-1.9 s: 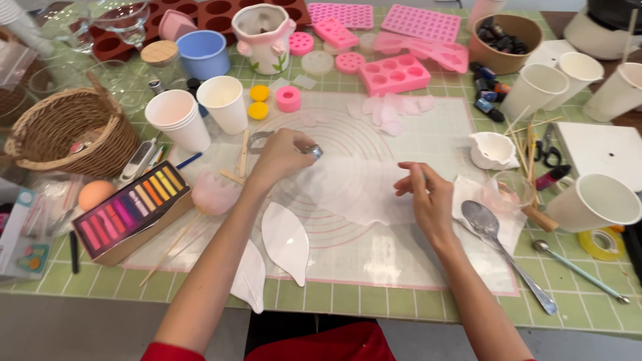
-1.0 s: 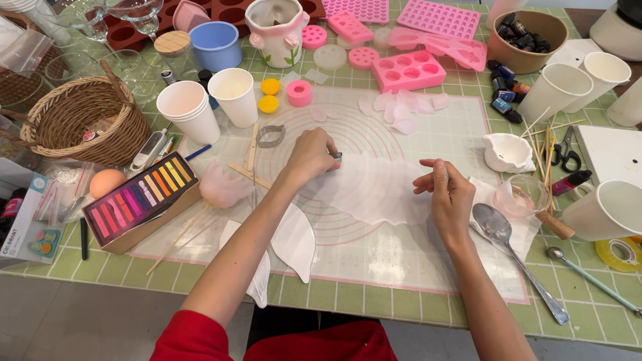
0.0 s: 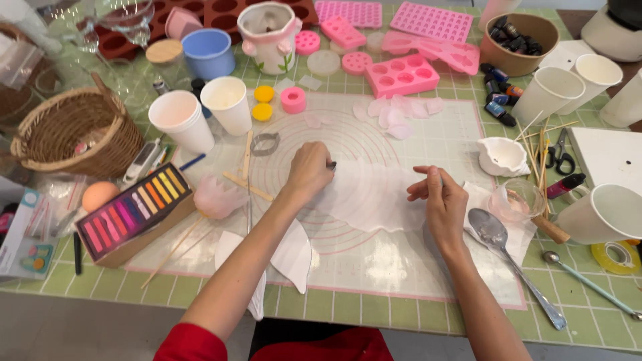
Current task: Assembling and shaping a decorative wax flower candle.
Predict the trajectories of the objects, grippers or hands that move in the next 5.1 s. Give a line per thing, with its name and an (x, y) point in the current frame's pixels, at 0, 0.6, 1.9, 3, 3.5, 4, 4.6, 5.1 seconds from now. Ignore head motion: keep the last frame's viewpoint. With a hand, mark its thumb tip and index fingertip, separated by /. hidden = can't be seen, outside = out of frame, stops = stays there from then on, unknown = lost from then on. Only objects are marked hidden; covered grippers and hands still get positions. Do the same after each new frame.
small metal petal cutter: (330, 164) (328, 162) (350, 163) (347, 163) (369, 160) (369, 167) (368, 168) (388, 157)
left hand: (327, 172)/(327, 164) (325, 171)/(328, 164) (346, 173)/(345, 166) (348, 172)/(345, 163) (368, 169)/(365, 161) (364, 175)/(363, 170) (366, 175)/(364, 169) (390, 167)/(386, 158)
right hand: (434, 166)/(415, 169) (446, 162)/(432, 156) stops

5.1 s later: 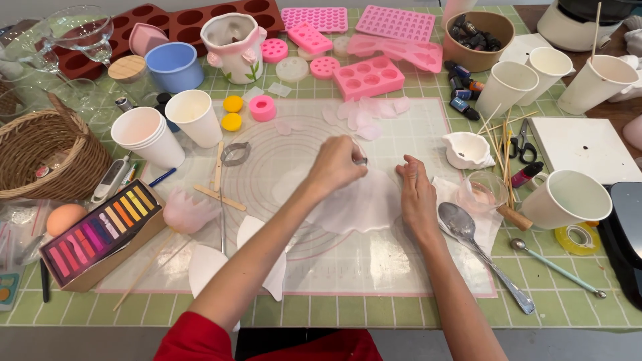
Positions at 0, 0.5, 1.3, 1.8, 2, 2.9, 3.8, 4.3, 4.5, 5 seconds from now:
small metal petal cutter: (360, 159) (354, 166) (344, 170) (343, 170) (343, 171) (351, 150) (365, 171) (395, 150) (400, 147) (413, 149)
left hand: (363, 169)/(358, 161) (356, 176)/(351, 167) (343, 180)/(341, 171) (344, 180)/(339, 172) (345, 180)/(339, 173) (355, 161)/(348, 151) (366, 181)/(362, 173) (389, 144)/(393, 143) (391, 139)/(397, 139) (410, 142)/(411, 139)
right hand: (412, 162)/(407, 157) (413, 160)/(407, 157) (415, 160)/(408, 156) (414, 160)/(407, 157) (414, 160)/(407, 157) (413, 161)/(407, 157) (416, 161)/(408, 157) (389, 169)/(400, 157) (395, 166)/(401, 158) (429, 157)/(426, 153)

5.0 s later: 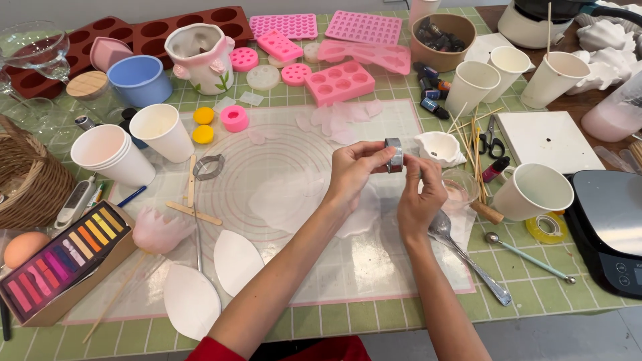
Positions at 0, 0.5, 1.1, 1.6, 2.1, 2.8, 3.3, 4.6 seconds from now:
small metal petal cutter: (393, 154) (401, 153) (408, 152) (356, 167) (346, 174) (346, 174) (346, 175) (265, 184)
left hand: (390, 148)/(391, 144) (400, 149)/(396, 143) (413, 153)/(406, 147) (361, 164)/(353, 153) (347, 185)/(341, 175) (345, 184)/(341, 178) (345, 182)/(341, 176) (270, 189)/(269, 176)
right hand: (409, 161)/(405, 157) (415, 160)/(410, 161) (424, 160)/(417, 157) (426, 156)/(419, 152) (421, 153)/(409, 155) (415, 155)/(413, 154) (406, 155)/(392, 165) (387, 167)/(385, 166)

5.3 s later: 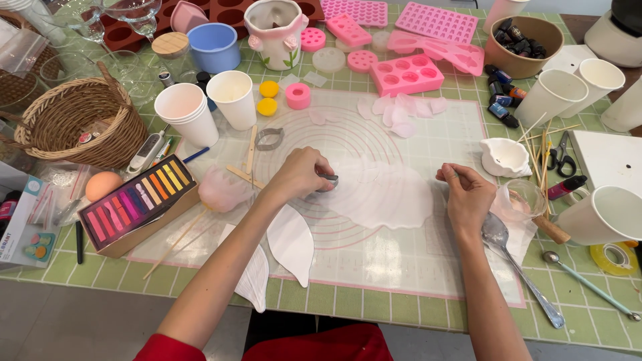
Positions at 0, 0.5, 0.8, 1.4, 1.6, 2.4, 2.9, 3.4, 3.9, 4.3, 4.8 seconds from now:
small metal petal cutter: (328, 182) (327, 181) (328, 181) (325, 183) (328, 187) (324, 182) (318, 162) (340, 187) (343, 189) stops
left hand: (329, 190)/(330, 175) (328, 190)/(329, 177) (327, 190)/(329, 177) (318, 187)/(321, 181) (321, 189)/(327, 179) (319, 194)/(327, 182) (318, 173)/(321, 155) (338, 198)/(342, 184) (340, 200)/(344, 189) (338, 201)/(344, 192) (339, 196)/(342, 191)
right hand: (445, 167)/(444, 166) (446, 168)/(445, 167) (444, 168)/(444, 168) (454, 167)/(450, 166) (448, 170)/(445, 170) (445, 171)/(443, 172) (442, 171)/(441, 172) (443, 170)/(441, 172) (442, 170)/(441, 172) (442, 171)/(441, 172) (459, 165)/(448, 176)

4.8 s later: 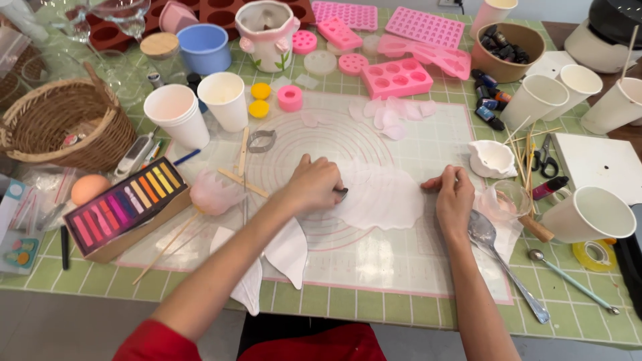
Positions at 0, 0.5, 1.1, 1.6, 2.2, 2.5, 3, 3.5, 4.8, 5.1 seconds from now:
small metal petal cutter: (340, 192) (342, 190) (354, 161) (366, 190) (366, 193) (365, 195) (364, 193) (373, 160) (367, 211) (368, 211)
left hand: (332, 197)/(335, 192) (334, 197)/(336, 193) (353, 176)/(352, 165) (365, 203)/(363, 192) (364, 206)/(361, 197) (362, 205)/(360, 197) (364, 204)/(364, 194) (382, 176)/(375, 163) (368, 223)/(368, 213) (369, 222)/(370, 213)
right hand: (448, 166)/(438, 176) (441, 169)/(433, 175) (429, 174)/(430, 175) (435, 170)/(434, 167) (433, 172)/(434, 169) (433, 172)/(435, 170) (428, 174)/(430, 173) stops

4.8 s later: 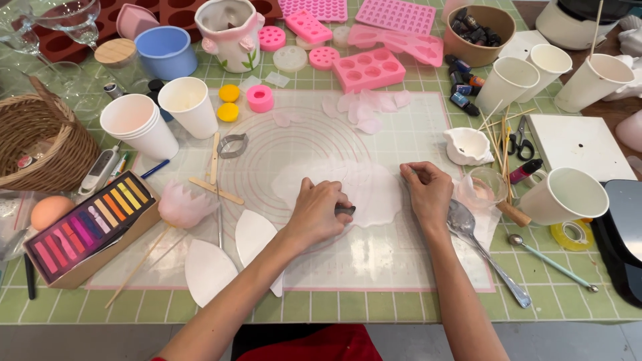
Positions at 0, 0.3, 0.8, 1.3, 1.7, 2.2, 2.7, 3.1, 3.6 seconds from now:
small metal petal cutter: (345, 211) (346, 210) (346, 209) (370, 166) (387, 174) (387, 176) (388, 177) (390, 165) (371, 192)
left hand: (346, 223)/(347, 212) (347, 221)/(348, 212) (345, 219)/(347, 208) (379, 179)/(371, 169) (391, 184)/(384, 176) (390, 187)/(384, 180) (391, 186)/(384, 179) (396, 173)/(389, 166) (376, 204)/(372, 192)

